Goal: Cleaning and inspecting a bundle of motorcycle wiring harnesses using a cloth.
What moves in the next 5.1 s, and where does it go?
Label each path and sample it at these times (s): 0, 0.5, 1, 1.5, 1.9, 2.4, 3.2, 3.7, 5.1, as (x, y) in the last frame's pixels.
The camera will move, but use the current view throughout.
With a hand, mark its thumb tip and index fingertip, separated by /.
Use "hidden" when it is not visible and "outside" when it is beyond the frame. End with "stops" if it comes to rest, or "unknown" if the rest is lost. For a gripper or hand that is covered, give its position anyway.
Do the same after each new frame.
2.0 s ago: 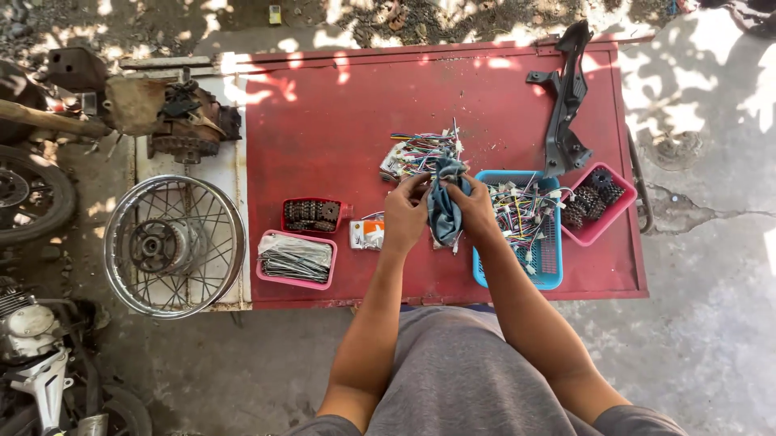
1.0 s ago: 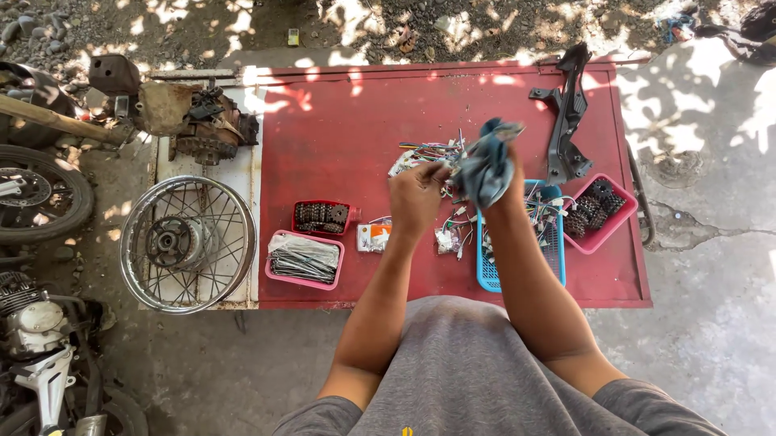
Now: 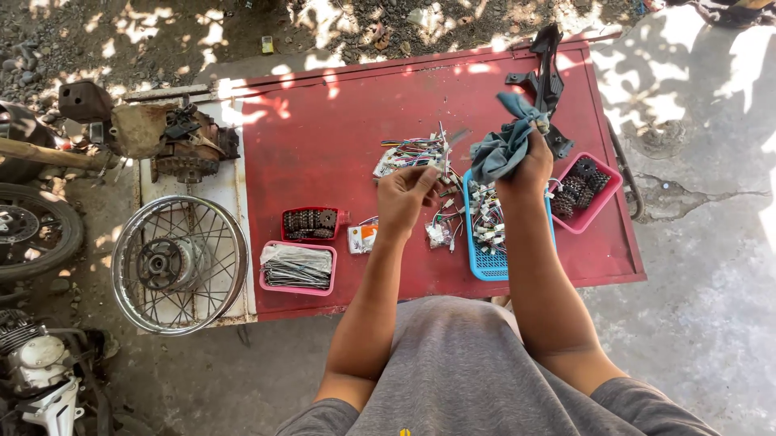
blue-grey cleaning cloth: (504, 145) (461, 172) (482, 165) (468, 167) (438, 186) (474, 162) (499, 148) (435, 180) (435, 181)
short multicolored wiring harness: (444, 159) (455, 169) (448, 153) (454, 168) (449, 146) (458, 161) (424, 163) (446, 142) (450, 152)
left hand: (433, 169)/(436, 171) (455, 179)/(456, 178) (440, 168)/(438, 174) (451, 175)/(450, 180) (434, 166)/(436, 172) (442, 171)/(447, 187) (412, 166)/(419, 179) (430, 158)/(438, 178) (431, 162)/(432, 189)
right hand: (532, 122)/(520, 134) (472, 142)/(468, 158) (500, 121)/(488, 138) (481, 137)/(482, 147) (446, 155)/(446, 171) (493, 128)/(488, 140) (528, 114)/(519, 127) (441, 156)/(441, 158) (436, 163)/(439, 171)

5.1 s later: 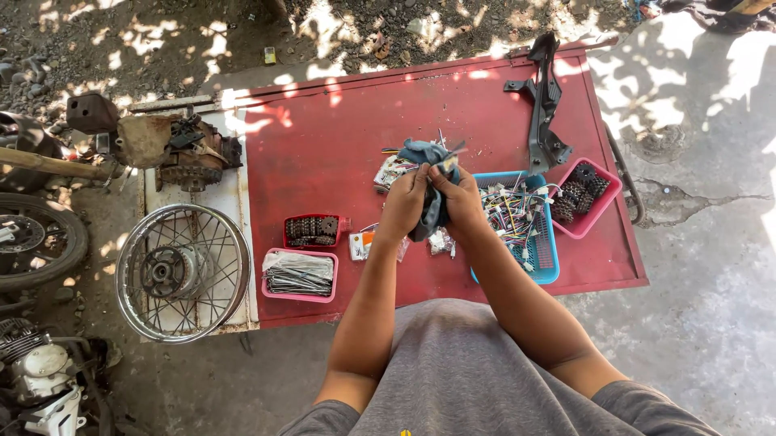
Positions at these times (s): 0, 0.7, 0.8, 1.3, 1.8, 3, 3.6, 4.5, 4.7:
blue-grey cleaning cloth: (430, 184) (456, 170) (456, 172) (444, 194) (449, 184) (448, 186) (426, 185) (428, 180) (420, 189)
short multicolored wiring harness: (445, 155) (429, 155) (429, 155) (456, 157) (435, 152) (439, 174) (432, 154) (421, 154) (431, 152)
left hand: (426, 166)/(428, 192) (410, 164)/(420, 193) (413, 162)/(423, 192) (439, 169)/(440, 200) (434, 171)/(438, 192) (428, 178)/(425, 210) (425, 172)/(424, 202) (417, 174)/(419, 197) (421, 182)/(418, 208)
right hand: (431, 166)/(435, 174) (487, 133)/(477, 149) (486, 136)/(468, 146) (446, 166)/(450, 176) (460, 155)/(456, 163) (459, 150)/(459, 165) (432, 158)/(435, 175) (448, 159)/(434, 156) (427, 159)/(424, 174)

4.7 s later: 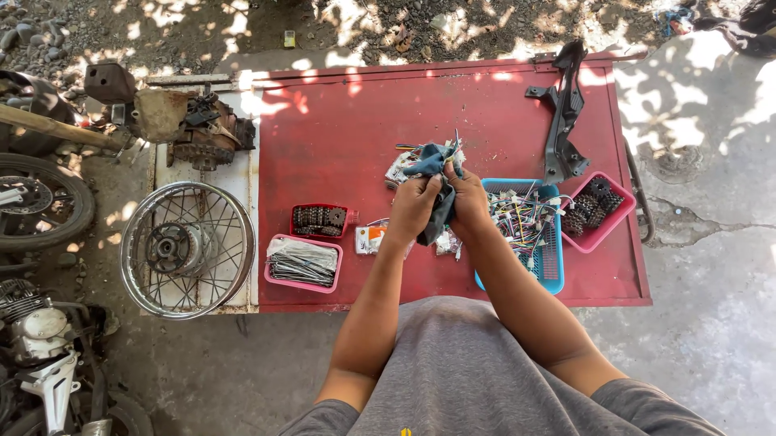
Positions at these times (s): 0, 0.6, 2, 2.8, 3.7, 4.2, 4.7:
blue-grey cleaning cloth: (436, 188) (453, 167) (440, 184) (456, 176) (448, 196) (440, 197) (439, 205)
short multicolored wiring harness: (452, 151) (449, 145) (413, 170) (418, 173) (423, 177) stops
left hand: (439, 181)/(432, 207) (442, 163)/(448, 178) (419, 168)/(415, 164) (430, 172)/(425, 170) (426, 175)/(422, 173) (426, 175)/(420, 171) (428, 174)/(425, 176)
right hand: (447, 158)/(442, 173) (480, 146)/(446, 148) (422, 177)/(438, 186) (451, 161)/(456, 166) (436, 178)/(447, 174) (431, 180)/(436, 175) (429, 185)/(436, 180)

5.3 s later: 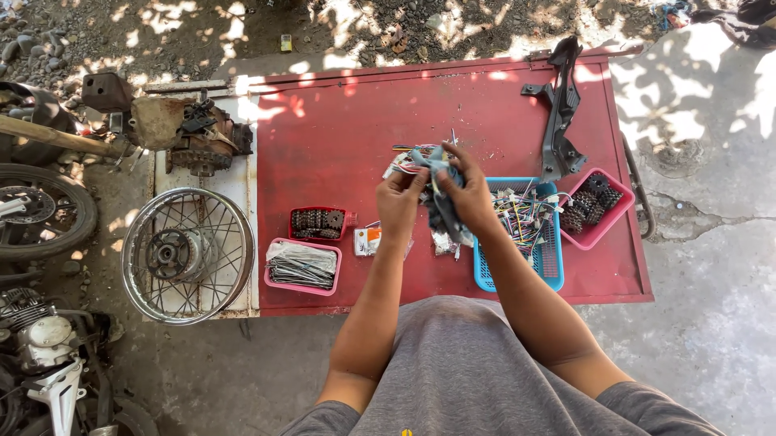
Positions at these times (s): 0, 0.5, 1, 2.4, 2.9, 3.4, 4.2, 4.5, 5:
blue-grey cleaning cloth: (441, 191) (449, 206) (483, 223) (487, 231) (432, 239) (412, 254) (411, 256) (418, 250) (448, 206)
short multicolored wiring harness: (418, 170) (429, 181) (462, 182) hidden hidden hidden hidden hidden hidden
looped wiring harness with white connector: hidden hidden hidden hidden hidden hidden hidden (408, 230) (436, 203)
left hand: (430, 170)/(425, 172) (420, 168)/(419, 170) (460, 191)/(465, 211) (481, 222)/(482, 223) (428, 238)/(425, 231) (389, 234)/(389, 230) (401, 243)/(399, 242) (408, 237)/(409, 235) (429, 204)/(436, 220)
right hand: (435, 172)/(441, 143) (439, 171)/(453, 183) (469, 183)/(470, 180) (497, 212)/(496, 203) (437, 225)/(437, 225) (414, 234)/(417, 239) (418, 234)/(419, 243) (413, 230)/(418, 237) (456, 178)/(457, 187)

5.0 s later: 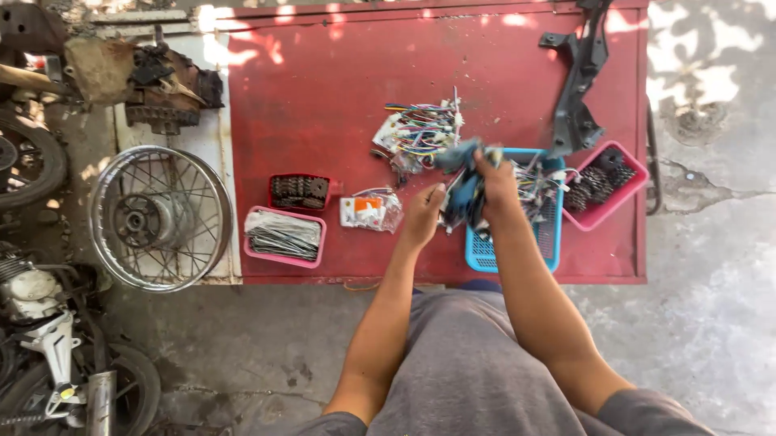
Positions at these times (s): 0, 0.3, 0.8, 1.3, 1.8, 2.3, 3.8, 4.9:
blue-grey cleaning cloth: (464, 185) (511, 152) (458, 176) (437, 181) (437, 183) (435, 197) (440, 193) (446, 187)
looped wiring harness with white connector: (451, 184) (468, 180) (464, 146) (430, 127) (427, 127) (448, 124) (426, 139) (414, 102)
left hand: (443, 189)/(449, 207) (447, 188)/(454, 208) (439, 170)/(451, 175) (405, 165)/(411, 159) (413, 158)/(416, 152) (431, 163)/(431, 162) (428, 173)/(434, 174) (403, 167)/(415, 159)
right hand: (477, 152)/(478, 162) (545, 115)/(538, 126) (469, 162)/(473, 165) (456, 157)/(452, 137) (467, 164)/(467, 143) (440, 176)/(439, 161) (435, 191)/(434, 178) (473, 154)/(465, 156)

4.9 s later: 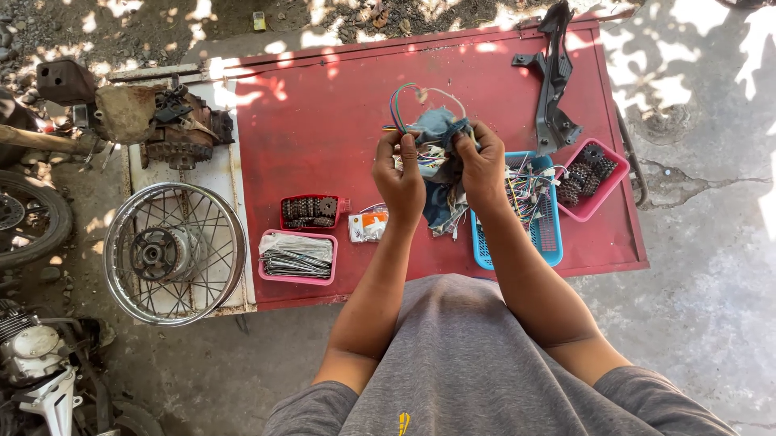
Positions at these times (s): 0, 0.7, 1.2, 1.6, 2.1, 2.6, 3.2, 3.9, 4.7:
blue-grey cleaning cloth: (441, 163) (431, 208) (442, 189) (451, 168) (479, 150) (470, 160) (434, 181) (441, 182) (443, 189)
looped wiring harness with white connector: (410, 92) (433, 106) (437, 115) (443, 120) (465, 113) (461, 122) (428, 112) (432, 124) (447, 129)
left hand: (408, 138)/(416, 133) (443, 138)/(437, 136) (435, 137)/(433, 139) (437, 142)/(434, 143) (423, 140)/(434, 144) (414, 145)/(424, 146) (410, 141)/(412, 131) (410, 147)/(420, 131) (431, 150)/(428, 149)
right hand: (459, 133)/(453, 136) (429, 152)/(429, 158) (439, 150)/(439, 149) (477, 136)/(469, 141) (509, 122)/(500, 128) (516, 118)/(507, 117) (449, 144)/(444, 134) (438, 150)/(435, 140) (431, 148)/(435, 150)

